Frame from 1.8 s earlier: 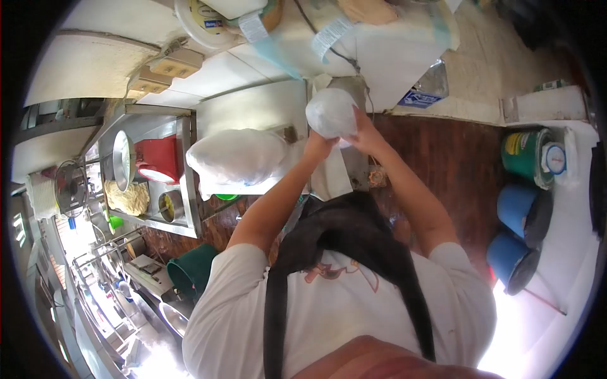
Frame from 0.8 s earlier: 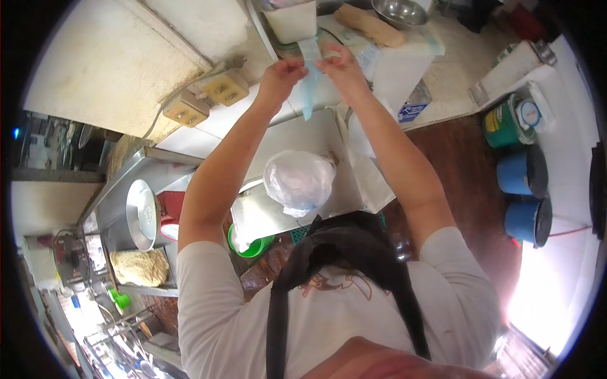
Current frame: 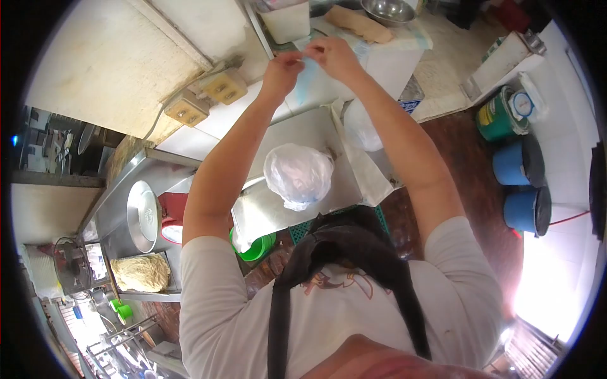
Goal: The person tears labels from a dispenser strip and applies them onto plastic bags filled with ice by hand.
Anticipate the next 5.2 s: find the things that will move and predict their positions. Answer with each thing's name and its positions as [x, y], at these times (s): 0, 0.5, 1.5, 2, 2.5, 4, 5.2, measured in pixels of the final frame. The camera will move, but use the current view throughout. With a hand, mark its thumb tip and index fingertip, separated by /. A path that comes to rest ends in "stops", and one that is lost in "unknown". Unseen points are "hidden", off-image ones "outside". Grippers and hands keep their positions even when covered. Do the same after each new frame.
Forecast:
light blue label strip: [304, 78] [303, 79] [312, 71] [305, 75] [300, 78] [286, 78] [286, 78]
small white label: hidden hidden hidden hidden hidden [357, 126] [349, 144]
left hand: [302, 64]/[300, 58] [300, 64]/[300, 56] [312, 70]/[311, 66] [303, 61]/[300, 57] [298, 62]/[296, 57] [295, 176]/[292, 146] [288, 166]/[269, 164]
right hand: [309, 52]/[309, 50] [316, 45]/[318, 44] [319, 56]/[314, 49] [307, 53]/[309, 49] [304, 53]/[308, 50] [366, 125]/[365, 127] [356, 135]/[356, 140]

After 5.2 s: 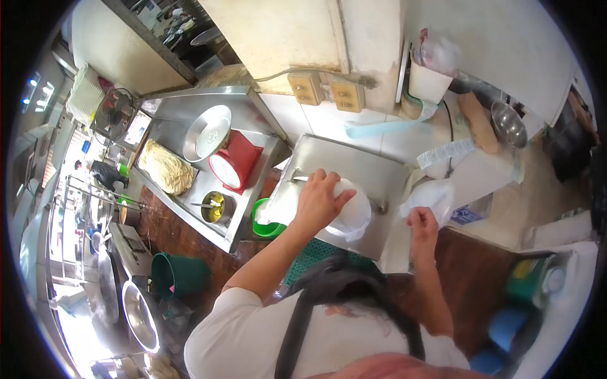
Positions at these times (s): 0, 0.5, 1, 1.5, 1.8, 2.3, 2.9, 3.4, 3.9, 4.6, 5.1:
translucent plastic bag: [345, 208] [347, 204] [356, 215] [355, 208] [355, 201] [356, 197] [353, 193] [353, 198] [363, 210] [407, 211] [443, 266]
small white label: [404, 212] [397, 218] [396, 219] [397, 216] [395, 214] [390, 200] hidden hidden hidden hidden hidden
left hand: [350, 194]/[338, 181] [341, 183]/[333, 173] [354, 207]/[354, 186] [351, 200]/[344, 185] [350, 185]/[340, 174] [349, 165]/[342, 162] [351, 170]/[342, 164] [349, 177]/[341, 169] [355, 185]/[357, 184] [328, 254]/[385, 245] [411, 209]/[422, 219]
right hand: [414, 210]/[411, 213] [405, 223]/[404, 223] [403, 225]/[402, 225] [406, 220]/[403, 221] [403, 216]/[401, 218] [390, 206]/[393, 206] [363, 203]/[370, 188] [372, 195]/[387, 185] [389, 212]/[392, 206] [422, 208]/[408, 199] [494, 248]/[485, 230]

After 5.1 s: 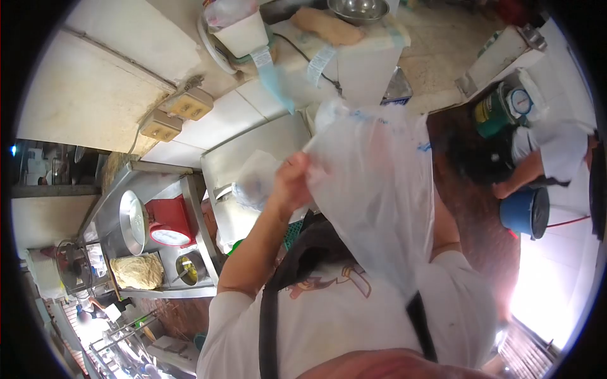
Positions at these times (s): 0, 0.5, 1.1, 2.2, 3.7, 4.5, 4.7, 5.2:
light blue label strip: [271, 81] [271, 81] [271, 81] [271, 81] [276, 85] [260, 90] [267, 98] [263, 101]
translucent plastic bag: [372, 180] [339, 132] [341, 124] [318, 138] stops
left hand: [297, 155]/[319, 153] [314, 130]/[315, 127] [324, 140]/[311, 136] [255, 182]/[225, 165] [261, 114]/[255, 96] [239, 31]/[232, 21] [242, 32]/[234, 26] [260, 84]/[261, 86]
right hand: [408, 126]/[379, 117] [355, 122]/[350, 118] [365, 117]/[363, 100] [315, 182]/[315, 159] [287, 79]/[284, 72] [259, 84]/[263, 72] [265, 90]/[268, 79] [270, 88]/[273, 70]

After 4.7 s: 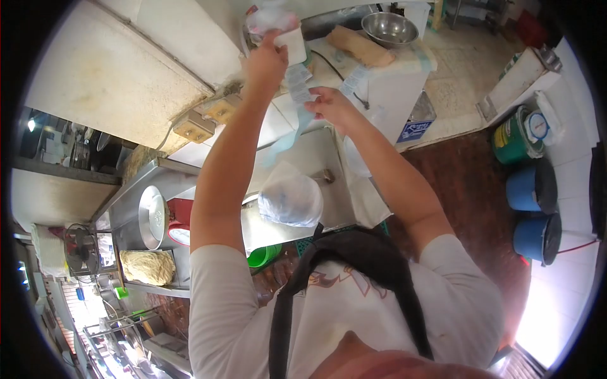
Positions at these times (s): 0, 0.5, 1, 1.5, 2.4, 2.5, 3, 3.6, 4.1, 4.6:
light blue label strip: [303, 112] [301, 113] [295, 122] [288, 126] [300, 105] stops
small white label: hidden hidden hidden hidden [311, 183] [304, 182] [291, 187] [293, 192] hidden hidden
left hand: [285, 46]/[277, 39] [299, 97]/[298, 99] [298, 112]/[296, 106] [292, 112]/[290, 104] [268, 176]/[265, 179] [267, 173]/[263, 179] [269, 173]/[265, 181] [274, 175]/[270, 182] [269, 178]/[268, 175] [250, 163]/[245, 161]
right hand: [304, 104]/[306, 93] [308, 103]/[311, 86] [300, 110]/[300, 99] [294, 101]/[296, 96] [316, 186]/[317, 180] [310, 188]/[309, 182] [288, 200]/[287, 182] [300, 175]/[303, 167] [322, 171]/[324, 161] [316, 172]/[316, 166]

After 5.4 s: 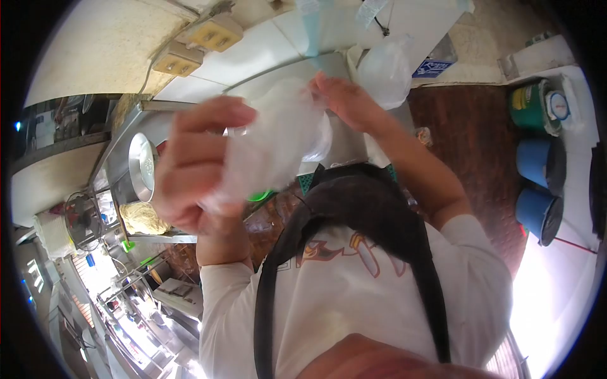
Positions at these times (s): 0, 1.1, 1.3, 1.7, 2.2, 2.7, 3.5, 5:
translucent plastic bag: [273, 137] [368, 84] [376, 84] [387, 76] [379, 77] stops
translucent plastic bag: hidden [290, 129] [290, 129] [290, 129] [290, 129] [290, 129] [262, 141] [300, 129]
left hand: [233, 207]/[230, 168] [369, 66]/[369, 66] [371, 65]/[367, 65] [385, 85]/[375, 74] [388, 95]/[376, 82] [348, 181]/[353, 171] [210, 130]/[212, 127] [302, 159]/[297, 141]
right hand: [318, 75]/[301, 90] [398, 64]/[396, 63] [392, 78]/[391, 73] [427, 80]/[426, 55] [398, 92]/[396, 70] [404, 133]/[395, 122] [294, 125]/[299, 112] [327, 144]/[320, 119]

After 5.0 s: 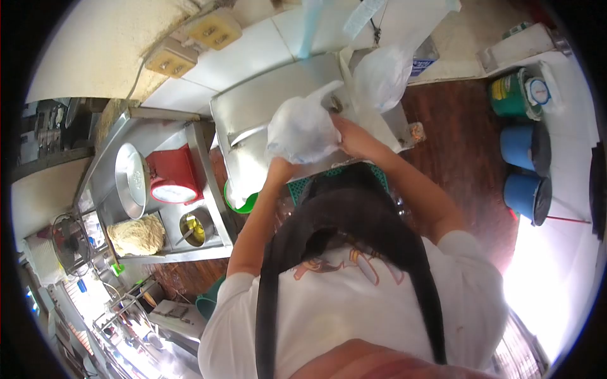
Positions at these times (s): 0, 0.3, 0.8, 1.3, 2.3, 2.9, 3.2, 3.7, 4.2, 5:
light blue label strip: [309, 27] [309, 27] [297, 20] [303, 11] [297, 31] [299, 50] stops
translucent plastic bag: [303, 129] [305, 129] [305, 129] [305, 129] [305, 129] [305, 129] [307, 129] [301, 121] [305, 123] [268, 119]
small white label: hidden hidden hidden hidden hidden [342, 6] [351, 102] hidden hidden hidden
left hand: [303, 160]/[296, 142] [231, 79]/[230, 73] [302, 10]/[298, 8] [305, 5]/[299, 0] [302, 13]/[300, 3] [290, 23]/[277, 7] [296, 125]/[295, 107] [287, 109]/[283, 96] [301, 115]/[297, 98] [195, 183]/[188, 148]
right hand: [331, 142]/[323, 117] [331, 45]/[336, 29] [312, 2]/outside outside outside [353, 3]/[353, 5] [360, 102]/[362, 99] [307, 174]/[301, 156] [303, 132]/[323, 90] [332, 99]/[322, 97]

